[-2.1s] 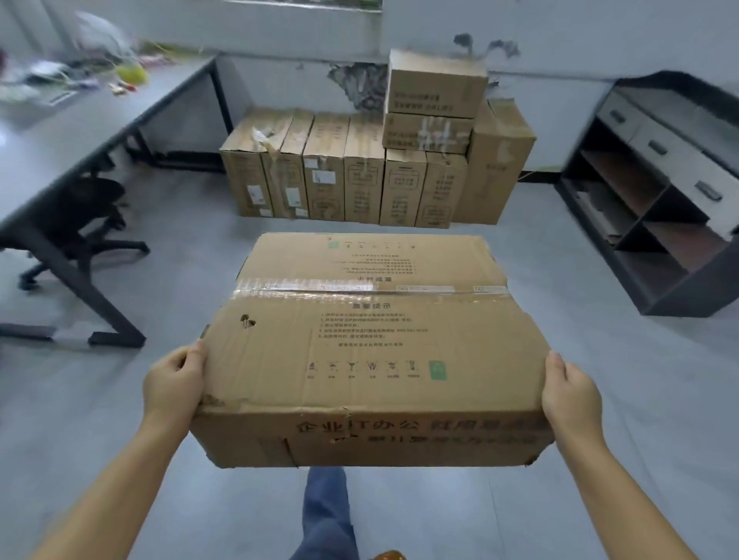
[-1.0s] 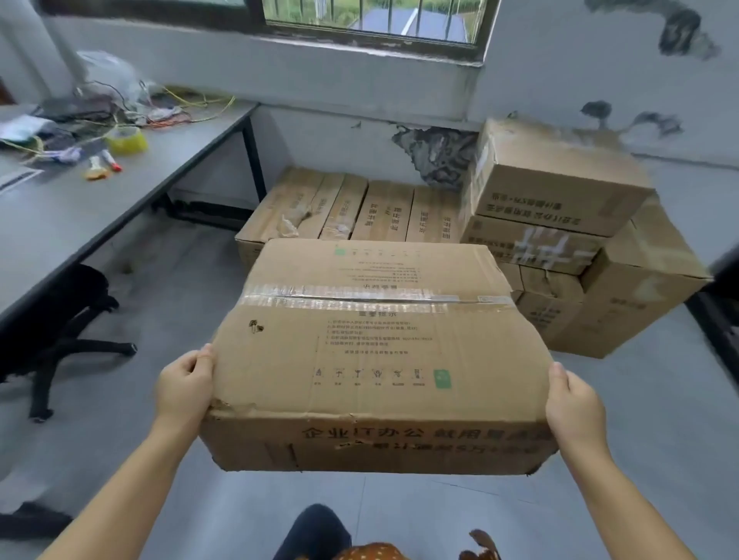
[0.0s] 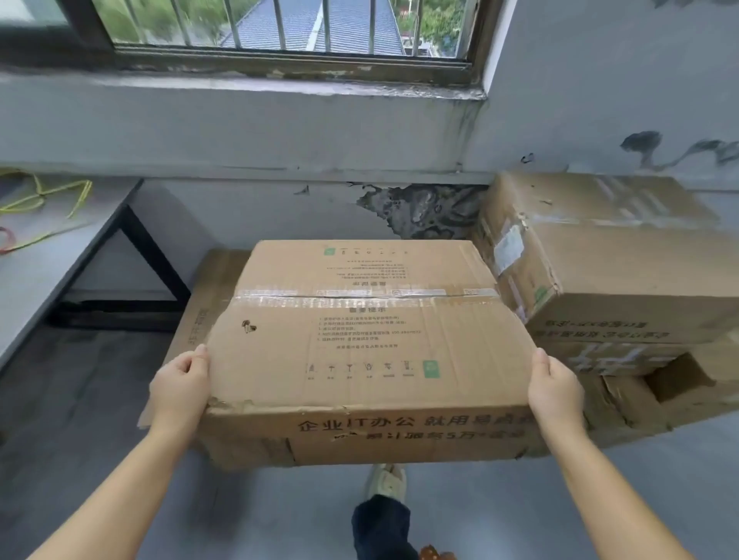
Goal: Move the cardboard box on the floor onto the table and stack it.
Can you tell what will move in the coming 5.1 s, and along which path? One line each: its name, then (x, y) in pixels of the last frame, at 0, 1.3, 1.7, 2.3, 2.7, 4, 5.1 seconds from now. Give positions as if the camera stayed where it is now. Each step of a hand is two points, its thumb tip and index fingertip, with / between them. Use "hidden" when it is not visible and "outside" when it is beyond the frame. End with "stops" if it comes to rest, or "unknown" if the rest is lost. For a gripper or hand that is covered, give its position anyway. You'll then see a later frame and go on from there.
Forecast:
flat cardboard box with green logos: (369, 346) (397, 294) (399, 289) (390, 291) (390, 291) hidden hidden
left hand: (202, 348)/(199, 380) (312, 322)/(312, 318) (317, 310)/(308, 304) (345, 304)/(352, 298) outside/(549, 524) unknown
right hand: (543, 348)/(523, 362) (492, 336)/(492, 347) (480, 335)/(491, 342) (504, 434)/(523, 413) outside unknown

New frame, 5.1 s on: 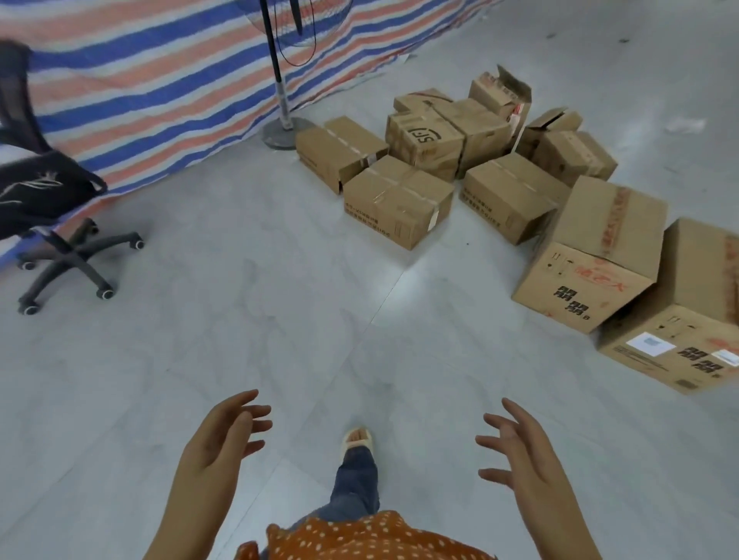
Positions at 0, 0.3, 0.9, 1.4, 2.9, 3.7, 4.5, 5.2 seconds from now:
cardboard box with crossed clear tape: (398, 201) (398, 201) (398, 201) (398, 201) (401, 179) (382, 80) (328, 115) (249, 298)
left hand: (242, 409)/(262, 393) (303, 203)/(319, 194) (371, 103)/(380, 98) (361, 69)/(366, 71) (356, 150)/(353, 152) (319, 60)/(321, 68) (316, 151)/(337, 151) (336, 430)/(369, 401)
right hand: (504, 420)/(500, 397) (501, 235)/(497, 229) (510, 103)/(510, 98) (472, 91)/(474, 92) (450, 174)/(447, 179) (453, 57)/(453, 67) (368, 58)/(380, 68) (227, 176)/(251, 185)

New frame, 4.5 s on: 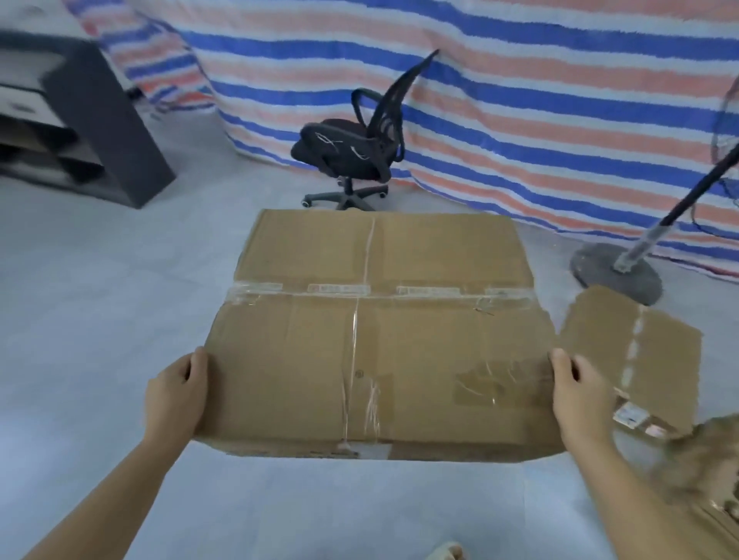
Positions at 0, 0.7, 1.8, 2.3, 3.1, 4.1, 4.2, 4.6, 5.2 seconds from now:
cardboard box with crossed clear tape: (381, 333) (59, 365) outside outside outside outside outside outside outside
left hand: (197, 353)/(189, 384) outside outside outside outside outside outside outside outside
right hand: (560, 348)/(558, 383) (155, 274)/(174, 299) outside outside outside outside outside outside outside

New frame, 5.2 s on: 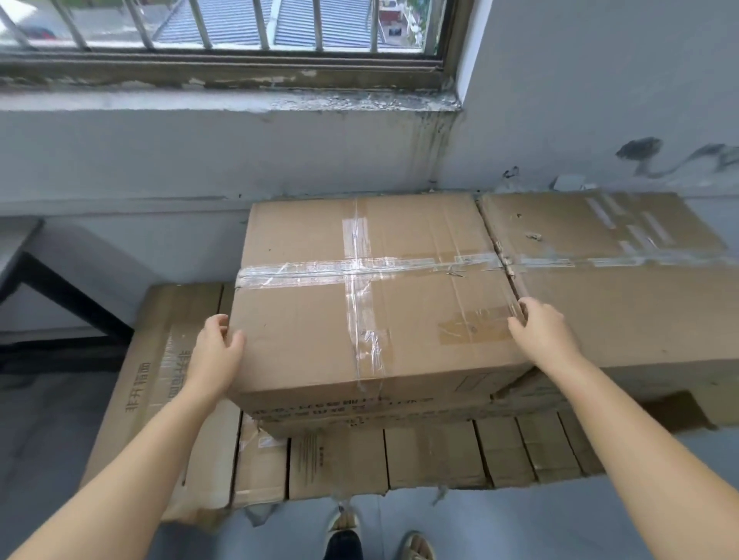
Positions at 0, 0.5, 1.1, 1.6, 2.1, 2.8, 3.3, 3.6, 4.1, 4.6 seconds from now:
left hand: (238, 330)/(226, 316) (325, 420)/(346, 406) outside unknown
right hand: (514, 314)/(520, 303) outside/(577, 509) unknown

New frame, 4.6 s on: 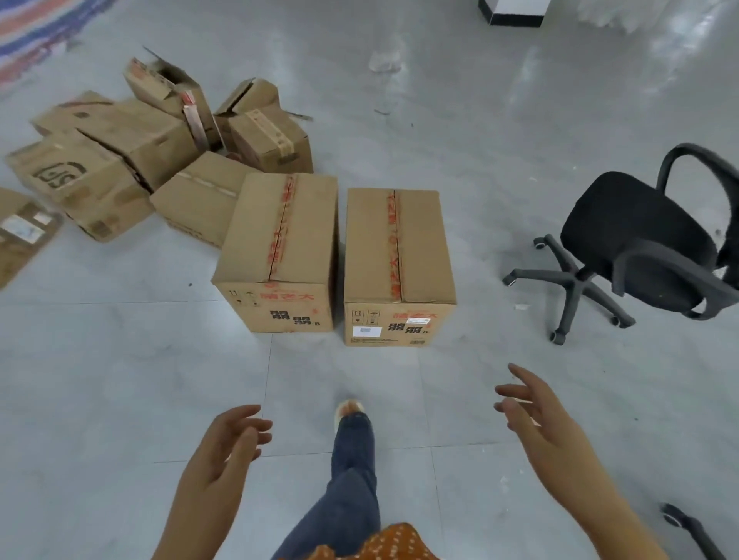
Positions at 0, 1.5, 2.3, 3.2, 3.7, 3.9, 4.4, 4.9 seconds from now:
tall cardboard box with red-printed tape and white labels: (397, 266) (398, 244) (412, 287) (370, 68) (148, 378) outside hidden hidden
left hand: (246, 431)/(267, 415) (356, 262)/(351, 266) (363, 243)/(358, 255) (298, 122)/(292, 127) outside unknown
right hand: (505, 401)/(504, 369) (459, 257)/(458, 258) (464, 244)/(466, 248) outside (238, 148)/(214, 152) outside unknown

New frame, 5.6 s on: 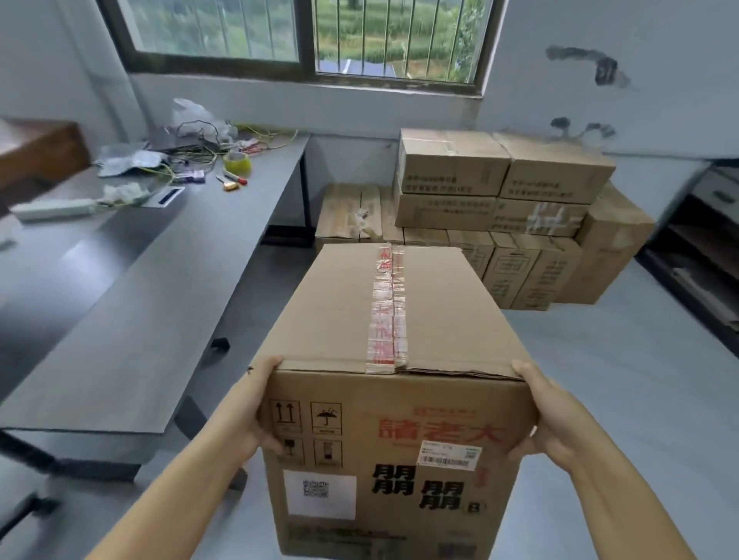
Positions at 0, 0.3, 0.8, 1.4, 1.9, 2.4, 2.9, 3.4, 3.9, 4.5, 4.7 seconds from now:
tall cardboard box with red-printed tape and white labels: (390, 393) (359, 266) (355, 160) (345, 122) (358, 123) (366, 131) (360, 135) (360, 135) (360, 135) hidden hidden
left hand: (286, 356)/(292, 373) (277, 240)/(284, 250) (295, 140)/(297, 154) (305, 111)/(308, 119) (326, 120)/(328, 134) (333, 144)/(334, 150) (330, 143)/(328, 151) (367, 151)/(372, 156) (426, 184)/(430, 186) (503, 290)/(507, 299) (548, 365)/(553, 379)
right hand: (512, 362)/(494, 371) (453, 239)/(442, 249) (414, 137)/(407, 144) (389, 113)/(384, 118) (396, 127)/(391, 130) (402, 151)/(409, 161) (412, 166)/(405, 169) (431, 196)/(424, 195) (435, 259)/(431, 253) (427, 442)/(434, 436) (417, 537)/(429, 534)

